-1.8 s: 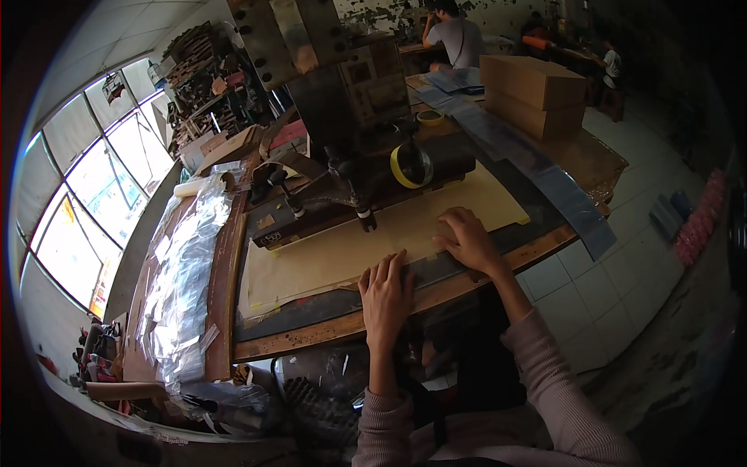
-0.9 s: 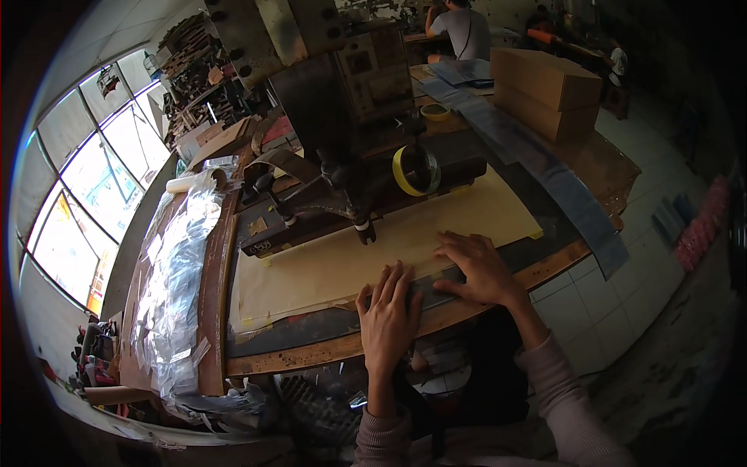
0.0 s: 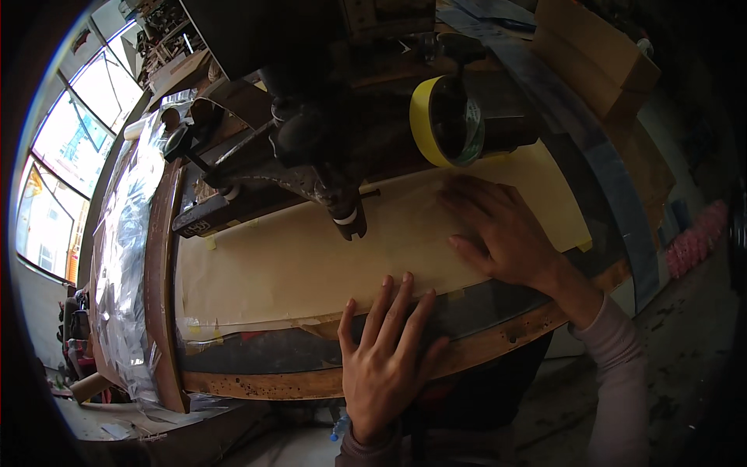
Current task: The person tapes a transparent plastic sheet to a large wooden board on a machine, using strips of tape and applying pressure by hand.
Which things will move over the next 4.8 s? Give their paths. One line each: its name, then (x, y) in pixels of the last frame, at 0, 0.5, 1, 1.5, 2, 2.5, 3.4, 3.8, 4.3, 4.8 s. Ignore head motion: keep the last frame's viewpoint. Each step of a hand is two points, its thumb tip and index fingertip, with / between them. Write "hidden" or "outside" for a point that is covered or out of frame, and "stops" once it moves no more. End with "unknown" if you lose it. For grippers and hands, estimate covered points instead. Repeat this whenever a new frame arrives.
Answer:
transparent plastic sheet: (430, 251) (430, 248) (425, 246) (429, 250) (431, 250) (432, 256) (424, 278) (437, 294) (444, 297) (443, 294)
left hand: (443, 339)/(428, 293) (446, 341)/(431, 295) (439, 337)/(426, 291) (439, 342)/(427, 295) (469, 372)/(454, 306) unknown
right hand: (453, 240)/(447, 194) (454, 236)/(446, 191) (450, 233)/(441, 189) (451, 244)/(443, 196) (456, 263)/(458, 249) (456, 248)/(449, 210) (458, 283)/(439, 264) (455, 314)/(452, 275) (463, 320)/(468, 285) (467, 319)/(473, 282)

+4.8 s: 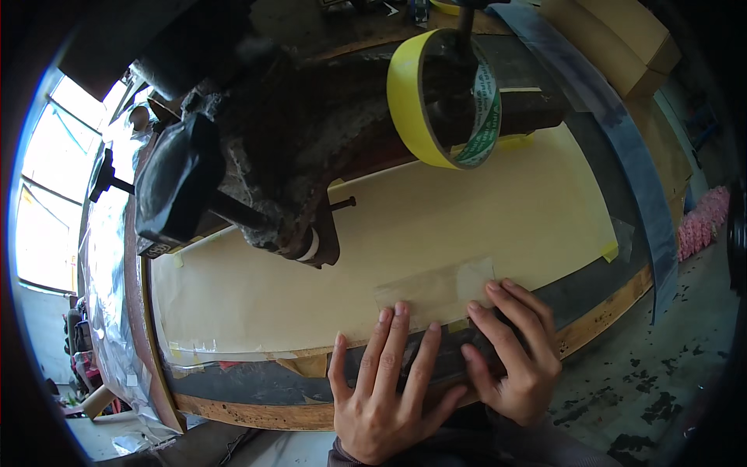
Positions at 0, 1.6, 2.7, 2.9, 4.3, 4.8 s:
transparent plastic sheet: (444, 315) (446, 300) (447, 294) (439, 292) (440, 233) (442, 244)
left hand: (461, 380)/(432, 326) (443, 357)/(407, 304) (442, 354)/(409, 301) (441, 354)/(404, 297) (413, 224)/(395, 192) (411, 223)/(392, 185)
right hand: (471, 343)/(480, 304) (465, 322)/(478, 287) (448, 312)/(483, 248) (446, 308)/(486, 245) (440, 211)/(440, 169) (445, 218)/(446, 194)

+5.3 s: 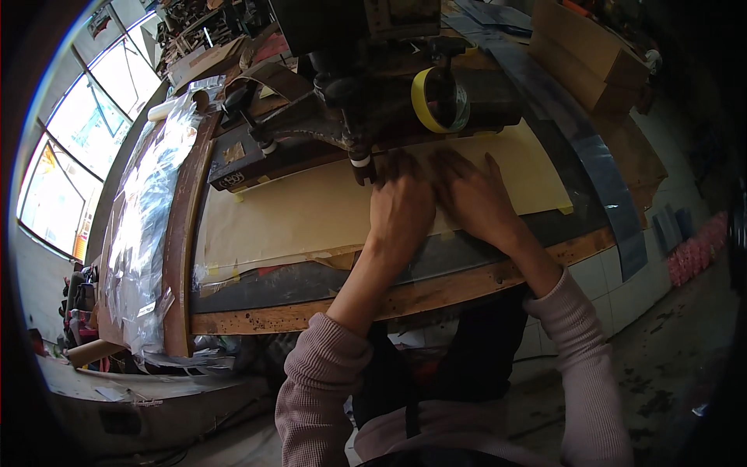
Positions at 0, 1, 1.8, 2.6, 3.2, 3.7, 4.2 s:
left hand: (417, 190)/(408, 164) (417, 186)/(414, 163) (417, 189)/(415, 171) (415, 184)/(414, 162) (413, 191)/(413, 174) (415, 193)/(415, 173) (421, 215)/(413, 185)

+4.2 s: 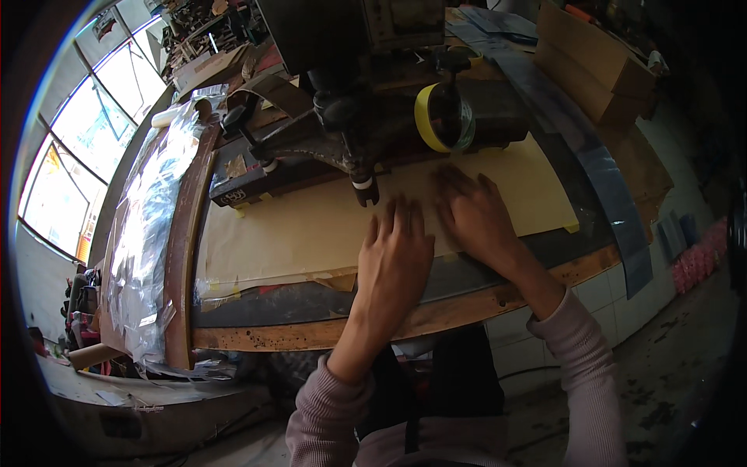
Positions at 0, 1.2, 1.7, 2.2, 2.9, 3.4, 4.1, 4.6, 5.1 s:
transparent plastic sheet: (431, 219) (418, 232) (418, 231) (417, 232) (419, 237) (420, 238) (418, 235) (421, 222) (423, 220)
left hand: (421, 235)/(413, 204) (431, 312)/(422, 274) (432, 311)/(424, 272) (432, 311)/(425, 275) (438, 310)/(422, 283) (436, 308)/(424, 280) (433, 311)/(424, 278) (426, 296)/(421, 266) (421, 282)/(416, 263)
right hand: (440, 202)/(437, 178) (448, 301)/(450, 285) (449, 301)/(451, 285) (449, 301)/(451, 283) (447, 308)/(451, 288) (447, 309)/(451, 291) (449, 306)/(451, 288) (449, 286)/(451, 273) (444, 277)/(447, 264)

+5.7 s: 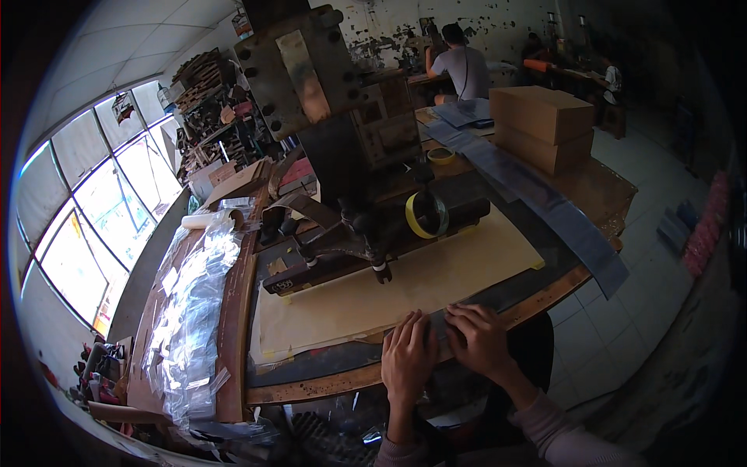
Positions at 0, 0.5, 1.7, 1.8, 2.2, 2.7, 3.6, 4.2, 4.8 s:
left hand: (430, 331)/(424, 317) (434, 338)/(425, 320) (444, 338)/(429, 325) (443, 338)/(429, 325) (444, 337)/(429, 325) (444, 336)/(429, 325) (438, 340)/(426, 321) stops
right hand: (449, 328)/(450, 317) (442, 281)/(441, 258) (450, 280)/(443, 254) stops

